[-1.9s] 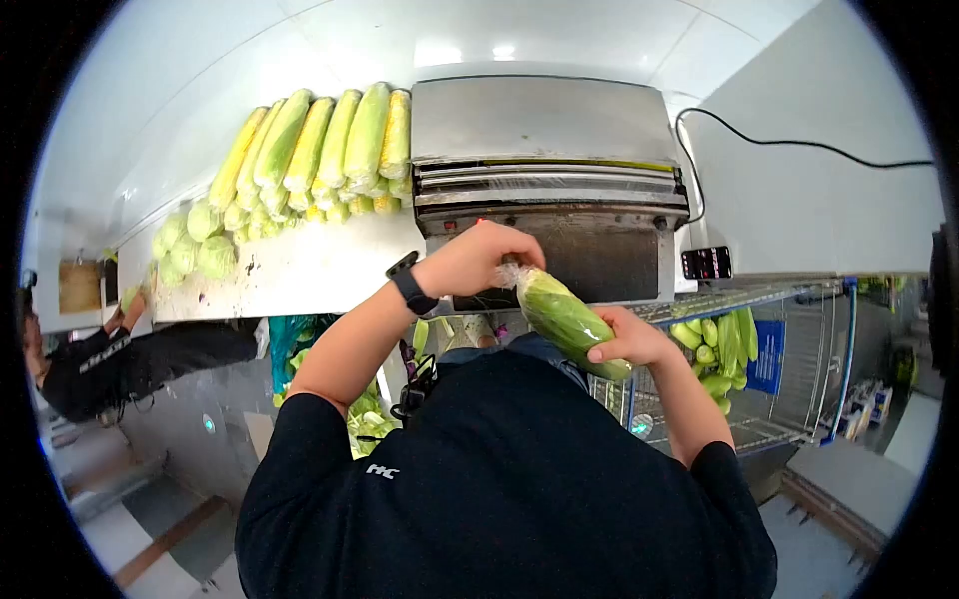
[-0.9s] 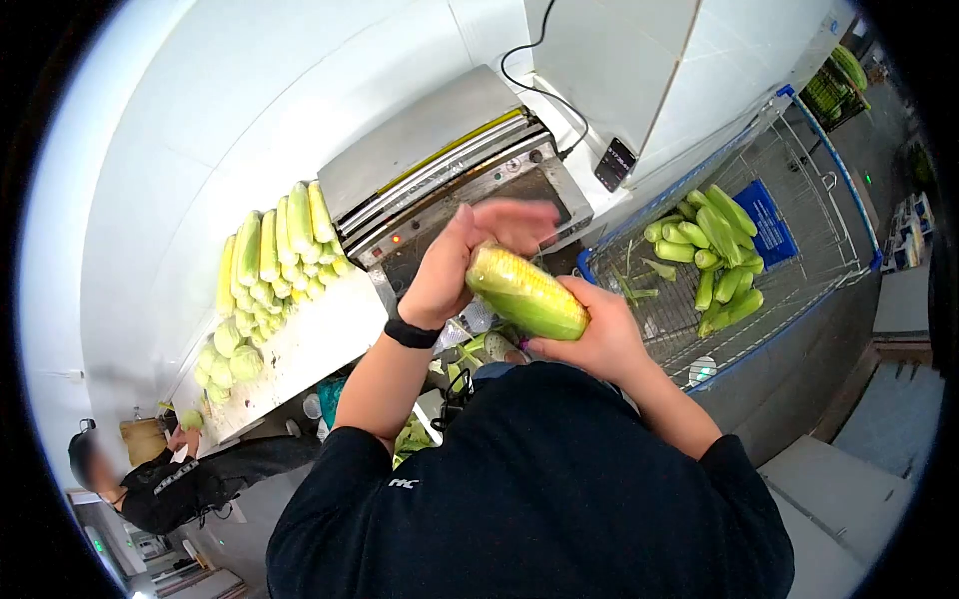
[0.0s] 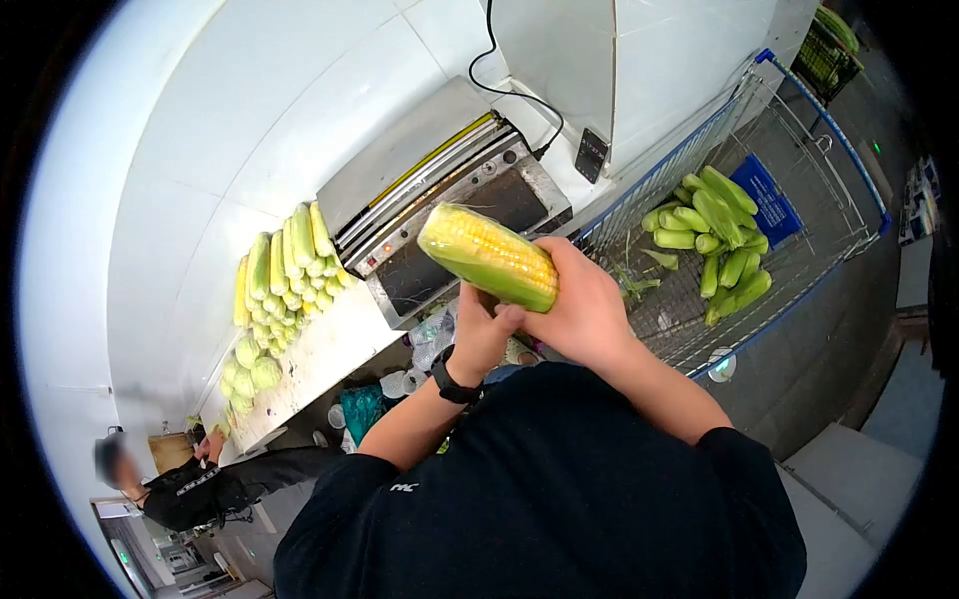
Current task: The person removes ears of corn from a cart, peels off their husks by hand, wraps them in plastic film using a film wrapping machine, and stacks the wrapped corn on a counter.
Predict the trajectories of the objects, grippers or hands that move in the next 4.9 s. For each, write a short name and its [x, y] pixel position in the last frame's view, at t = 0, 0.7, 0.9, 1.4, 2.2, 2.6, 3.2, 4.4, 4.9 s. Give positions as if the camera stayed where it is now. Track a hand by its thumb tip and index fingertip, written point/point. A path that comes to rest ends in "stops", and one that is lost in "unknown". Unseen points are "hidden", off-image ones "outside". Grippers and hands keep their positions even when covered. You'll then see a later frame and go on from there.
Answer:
ear of corn: [489, 258] [418, 264] [402, 267] [383, 243] [362, 200] [416, 213] [352, 299] [256, 263] [253, 259]
left hand: [488, 293]/[485, 242] [404, 265]/[438, 218] [392, 263]/[425, 222] [391, 241]/[418, 205] [369, 192]/[380, 157] [435, 210]/[443, 178] [300, 258]/[322, 254] [275, 307]/[271, 300] [304, 302]/[305, 290]
right hand: [508, 306]/[537, 243] [520, 259]/[514, 257] [514, 277]/[512, 274] [458, 275]/[446, 203] [565, 230]/[514, 213] [516, 215]/[509, 182] [395, 327]/[397, 272] [259, 269]/[280, 245] [290, 290]/[297, 284]

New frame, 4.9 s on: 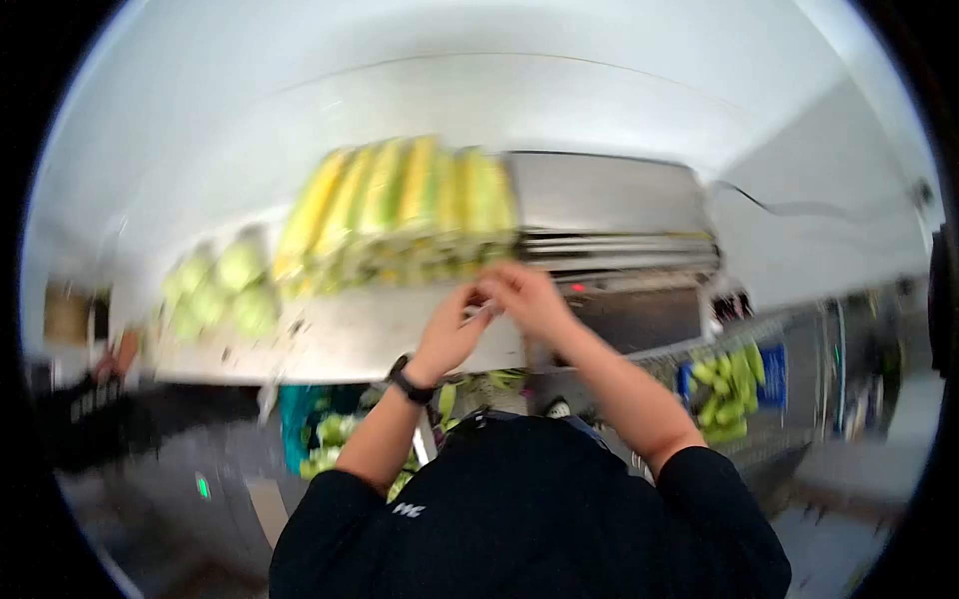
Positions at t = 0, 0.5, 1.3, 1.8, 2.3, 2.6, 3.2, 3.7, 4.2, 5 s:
ear of corn: hidden hidden [748, 390] [723, 402] [533, 562] outside outside outside outside [367, 593]
green corn husk: hidden hidden hidden [729, 372] [514, 542] outside [341, 539] hidden hidden hidden
left hand: [491, 309]/[489, 288] [660, 394]/[666, 386] [721, 420]/[720, 414] [711, 437]/[703, 401] [541, 591]/[513, 574] outside outside outside outside outside
right hand: [483, 283]/[482, 273] [709, 412]/[707, 414] [738, 382]/[744, 379] [727, 410]/[708, 393] [550, 553]/[532, 532] outside [356, 542]/[345, 529] outside/[377, 592] outside/[383, 588] [370, 590]/[373, 592]

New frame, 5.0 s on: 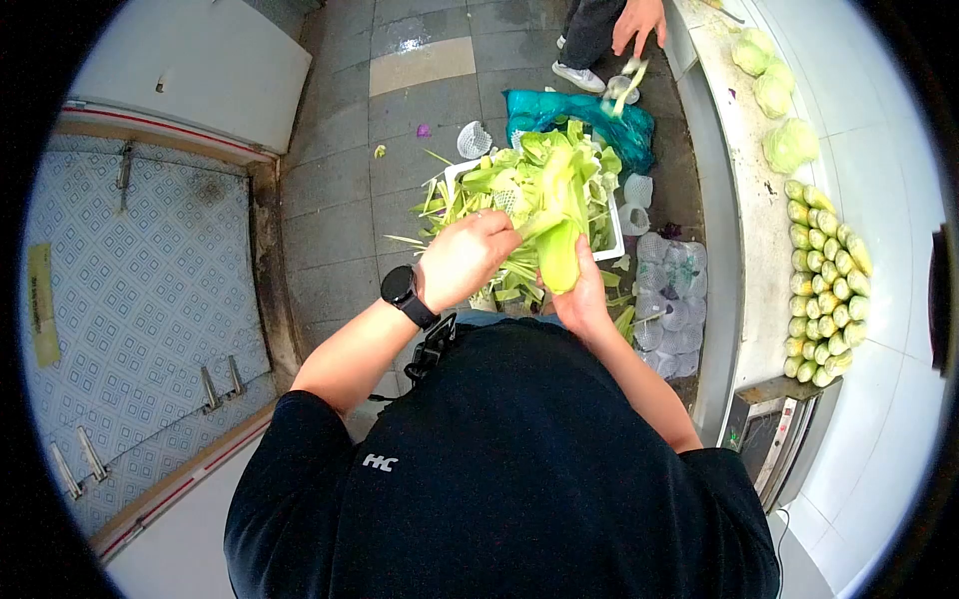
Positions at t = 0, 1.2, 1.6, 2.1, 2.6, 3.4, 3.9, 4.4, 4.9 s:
ear of corn: [562, 222] [648, 199] [605, 201] [564, 217] [556, 211] [631, 174] [676, 168] [570, 194] [519, 193]
green corn husk: [535, 223] [537, 269] hidden hidden hidden hidden hidden hidden hidden
green corn husk: hidden hidden hidden [580, 153] [562, 184] [529, 242] [483, 193] hidden hidden
green corn husk: hidden hidden hidden hidden hidden hidden hidden [607, 175] [575, 168]
left hand: [506, 247]/[513, 239] [500, 267]/[510, 259] [537, 219]/[525, 200] [569, 174]/[565, 162] [575, 210]/[564, 205] [496, 251]/[502, 245] [471, 189]/[469, 177] [572, 212]/[565, 187] [549, 204]/[521, 163]
right hand: [586, 233]/[556, 230] [668, 186]/[643, 175] [637, 188]/[594, 185] [587, 203]/[558, 195] [578, 201]/[548, 194] [670, 162]/[640, 141] [712, 156]/[682, 134] [611, 170]/[577, 161] [568, 179]/[556, 193]

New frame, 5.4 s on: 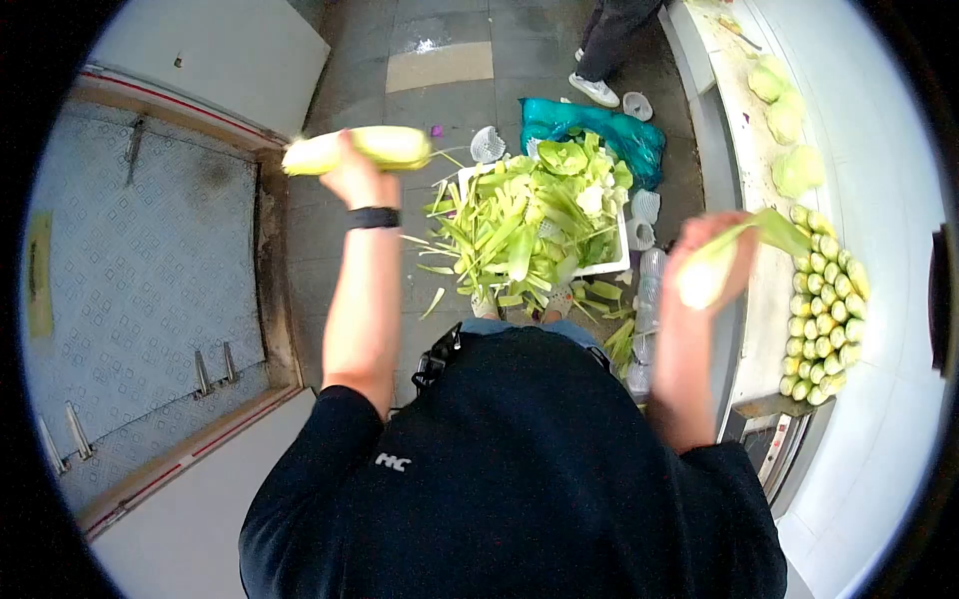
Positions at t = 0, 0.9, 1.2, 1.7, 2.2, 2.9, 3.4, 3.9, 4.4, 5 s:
ear of corn: [360, 151] [482, 227] [611, 306] [719, 490] [747, 519] [798, 492] [788, 486] stops
left hand: [347, 126]/[339, 130] [446, 200]/[458, 177] [574, 304]/[590, 225] [709, 468]/[748, 457] [762, 493]/[776, 503] [805, 469]/[814, 468] [797, 468]/[804, 466] [800, 468]/[804, 465] [806, 464]/[806, 464] [810, 461]/[811, 462]
right hand: [752, 225]/[735, 218] [515, 291]/[548, 229] [617, 377]/[662, 328] [697, 524]/[731, 516] [723, 539]/[745, 544] [786, 515]/[800, 513] [775, 508]/[788, 503] stops

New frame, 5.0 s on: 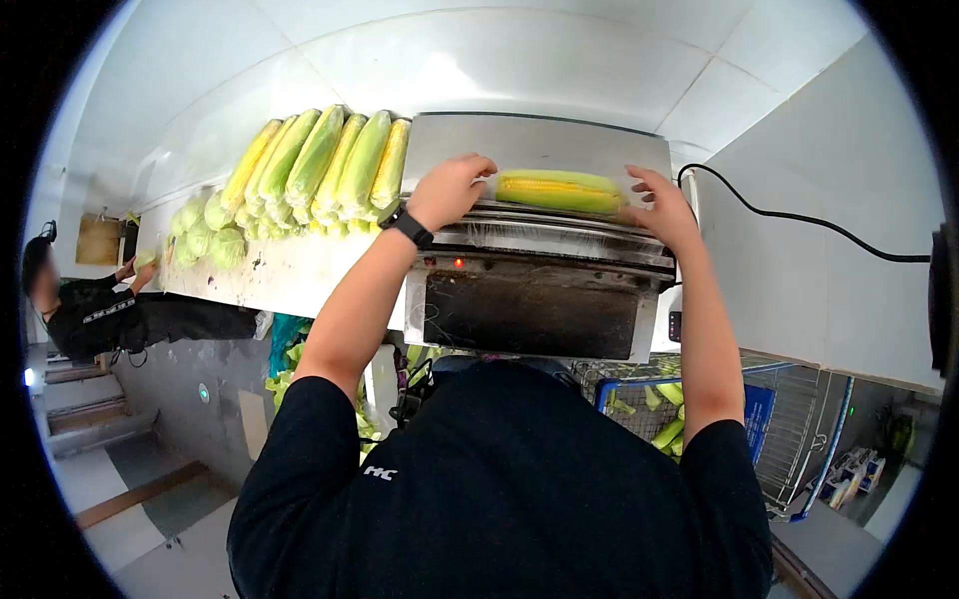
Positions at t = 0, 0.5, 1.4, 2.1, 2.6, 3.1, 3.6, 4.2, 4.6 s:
ear of corn: [559, 192] [559, 192] [559, 192] [559, 192] [559, 192] [559, 192] [559, 192] [567, 195] [570, 241]
sheet of clear plastic film: [554, 235] [570, 241] [565, 241] [564, 238] [566, 176] [558, 165] [564, 164] [566, 200] [568, 242]
left hand: [483, 179]/[492, 169] [472, 237]/[473, 231] [467, 225]/[465, 222] [471, 224]/[471, 218] [439, 147]/[439, 144] [477, 114]/[475, 115] [488, 116]/[487, 106] [543, 212]/[539, 175] [542, 265]/[539, 228]
right hand: [626, 205]/[626, 170] [661, 262]/[666, 246] [662, 259]/[660, 253] [663, 245]/[664, 241] [705, 185]/[705, 183] [647, 139]/[651, 138] [661, 136]/[669, 122] [586, 218]/[586, 176] [590, 266]/[590, 217]

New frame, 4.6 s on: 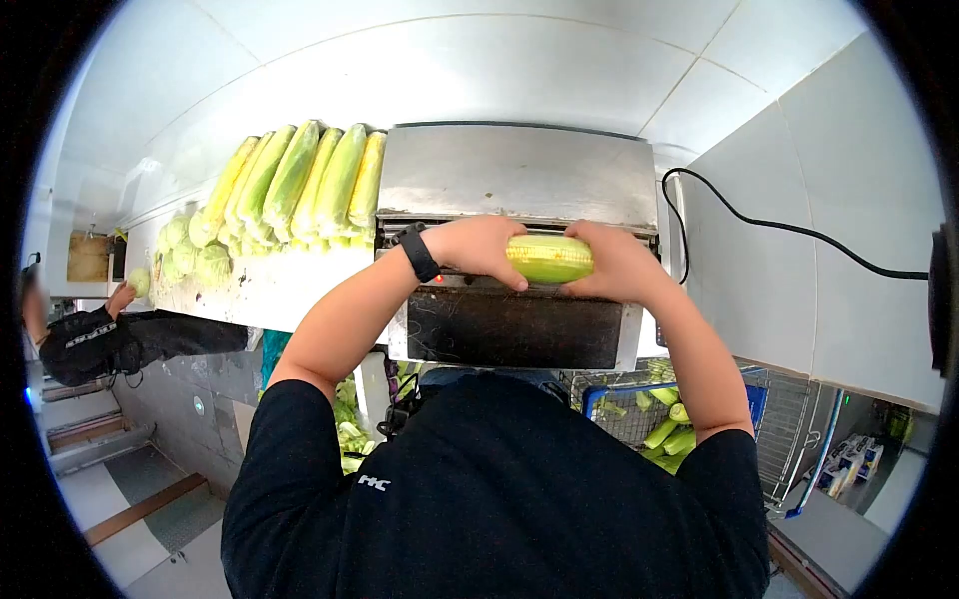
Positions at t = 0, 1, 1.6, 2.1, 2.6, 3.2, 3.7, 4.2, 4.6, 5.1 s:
ear of corn: [548, 258] [534, 289] [529, 319] [499, 395] [439, 464] [424, 511] [482, 508] [492, 537] [510, 523] [520, 514]
sheet of clear plastic film: [548, 256] [534, 283] [536, 302] [499, 395] [425, 455] [414, 504] [464, 539] [511, 544] [532, 526] [550, 520]
left hand: [520, 284]/[517, 244] [489, 300]/[495, 270] [488, 334]/[491, 302] [457, 411]/[462, 377] [408, 384]/[409, 377] [364, 542]/[429, 503] [373, 560]/[424, 530] [466, 588]/[507, 560] [491, 538]/[534, 508] [494, 527]/[545, 509]
right hand: [569, 283]/[570, 231] [554, 311]/[573, 271] [549, 342]/[568, 307] [519, 415]/[541, 394] [455, 504]/[477, 473] [451, 525]/[480, 504] [500, 533]/[537, 517] [514, 531]/[547, 521] [519, 532]/[549, 523] [588, 517]/[586, 465]

